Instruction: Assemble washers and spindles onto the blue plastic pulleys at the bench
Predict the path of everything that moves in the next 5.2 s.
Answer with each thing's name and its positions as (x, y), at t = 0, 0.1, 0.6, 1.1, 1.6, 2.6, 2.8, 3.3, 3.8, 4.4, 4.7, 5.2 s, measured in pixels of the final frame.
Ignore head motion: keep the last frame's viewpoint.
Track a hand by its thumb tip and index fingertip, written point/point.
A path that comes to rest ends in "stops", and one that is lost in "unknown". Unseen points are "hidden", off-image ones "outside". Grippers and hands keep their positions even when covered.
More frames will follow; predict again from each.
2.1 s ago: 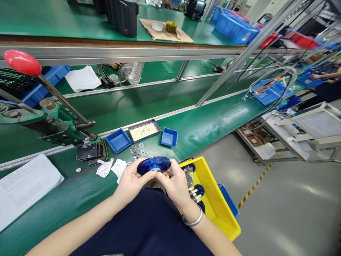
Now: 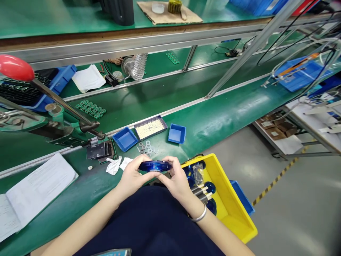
blue plastic pulley: (155, 166) (155, 168) (152, 164) (154, 166) (153, 164) (154, 160) (153, 162) (154, 156) (156, 157) (158, 161) (167, 158) (167, 149)
left hand: (157, 172)/(153, 166) (157, 174)/(152, 169) (155, 169)/(147, 164) (152, 169)/(146, 165) (157, 169)/(151, 161) (153, 159)/(149, 154) (159, 168)/(153, 159) (149, 153)/(150, 151) (157, 155)/(155, 151) (162, 163)/(157, 159) (154, 154)/(152, 154) (146, 165)/(144, 162)
right hand: (157, 173)/(162, 162) (156, 174)/(161, 164) (154, 172)/(162, 160) (155, 173)/(162, 161) (155, 171)/(160, 160) (153, 168)/(161, 155) (152, 170)/(156, 160) (154, 163)/(162, 155) (153, 163)/(159, 152) (156, 168)/(160, 159) (168, 159)/(169, 156) (172, 156)/(177, 150)

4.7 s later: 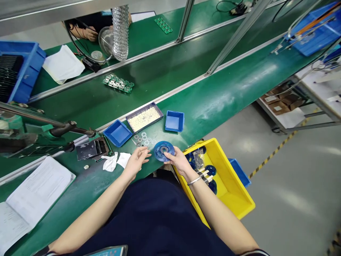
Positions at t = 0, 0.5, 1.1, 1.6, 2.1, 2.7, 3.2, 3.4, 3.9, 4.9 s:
blue plastic pulley: (164, 151) (165, 139) stops
translucent white washer: hidden hidden hidden hidden (151, 140) (150, 147) (150, 153) (150, 153) (148, 155) (146, 157)
left hand: (148, 149)/(148, 148) (144, 159)/(142, 156) (144, 147)/(145, 144) (141, 148)/(143, 146) (144, 145)/(146, 140) (148, 153)/(149, 148) (147, 159)/(150, 158) (148, 157)/(150, 155) (147, 160)/(146, 159) (145, 160)/(145, 160)
right hand: (165, 152)/(166, 148) (171, 146)/(175, 139) (153, 145)/(152, 138) (152, 145)/(153, 141) (150, 140)/(151, 141) (151, 151)/(150, 149) (152, 158)/(150, 157) (152, 158)/(151, 156) (148, 161)/(148, 158) (147, 161)/(147, 160)

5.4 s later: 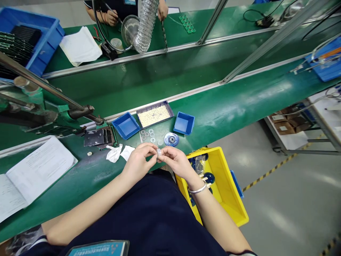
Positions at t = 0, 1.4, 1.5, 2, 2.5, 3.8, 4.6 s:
translucent white washer: (159, 152) (166, 151) (166, 150) (166, 151) (162, 152) (157, 156) (156, 162)
left hand: (157, 155)/(158, 157) (157, 147)/(156, 149) (160, 151)/(159, 152) (163, 154)/(164, 148) (161, 156)/(161, 148) (158, 158)/(156, 153) (154, 164)/(153, 168)
right hand: (159, 158)/(158, 156) (168, 153)/(166, 153) (168, 153)/(166, 153) (170, 153)/(168, 150) (166, 160)/(163, 154) (160, 162)/(159, 163) (159, 168)/(158, 171)

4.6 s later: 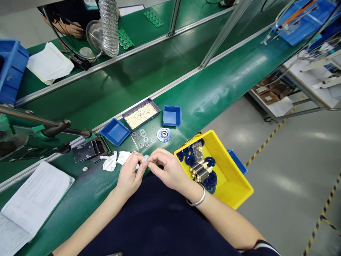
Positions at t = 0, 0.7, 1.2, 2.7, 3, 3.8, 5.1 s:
translucent white washer: (146, 159) (142, 160) (142, 155) (139, 149) (140, 153) (137, 161) (133, 162)
left hand: (145, 162)/(146, 166) (135, 157)/(142, 162) (137, 150)/(144, 152) (137, 146)/(141, 142) (141, 152)/(144, 146) (138, 168)/(142, 172) (132, 160)/(132, 166)
right hand: (149, 164)/(149, 167) (161, 148)/(160, 150) (160, 143)/(158, 143) (140, 150)/(138, 150) (141, 152)/(142, 156) (147, 148)/(146, 153) (135, 165)/(134, 172)

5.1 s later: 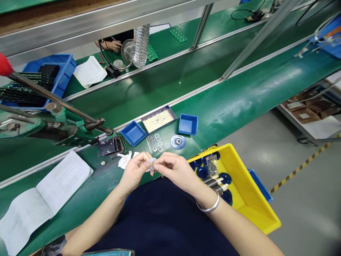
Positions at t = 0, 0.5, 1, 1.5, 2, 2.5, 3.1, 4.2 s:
translucent white washer: (152, 163) (152, 161) (143, 157) (146, 160) (149, 162) (148, 160) (150, 160) (151, 157)
left hand: (151, 161)/(150, 167) (153, 159)/(152, 164) (139, 154)/(142, 160) (141, 154)/(145, 164) (147, 155)/(146, 164) (148, 156)/(148, 162) (149, 156)/(148, 161) (148, 152)/(154, 155)
right hand: (154, 165)/(153, 172) (156, 163)/(154, 169) (153, 153)/(152, 157) (150, 163)/(146, 163) (151, 164)/(150, 169) (149, 161)/(148, 168) (151, 161)/(152, 167) (160, 155)/(158, 151)

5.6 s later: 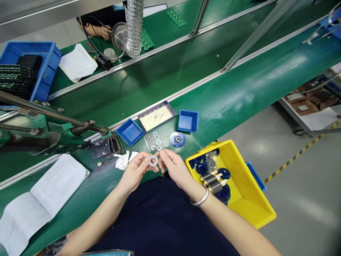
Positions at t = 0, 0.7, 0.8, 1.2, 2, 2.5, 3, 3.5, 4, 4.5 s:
translucent white washer: (153, 161) (155, 159) (155, 158) (156, 150) (156, 141) (159, 140) (162, 139) (157, 138) (158, 138) hidden
translucent white washer: hidden hidden hidden hidden (165, 136) (170, 141) (176, 148) (169, 142) (166, 135) (166, 130)
left hand: (150, 157)/(152, 163) (155, 156)/(156, 155) (154, 155)/(155, 154) (161, 153)/(156, 145) (159, 139)/(159, 137) (171, 145)/(173, 137) (167, 141)/(167, 135) (164, 140)/(160, 136) (164, 140)/(161, 133) (167, 131)/(166, 129)
right hand: (160, 151)/(156, 158) (156, 161)/(156, 163) (159, 160)/(158, 157) (171, 154)/(172, 151) (163, 135)/(165, 141) (169, 140)/(167, 143) (176, 146)/(176, 149) (171, 141)/(171, 143) (169, 136)/(169, 138) (168, 133)/(169, 133)

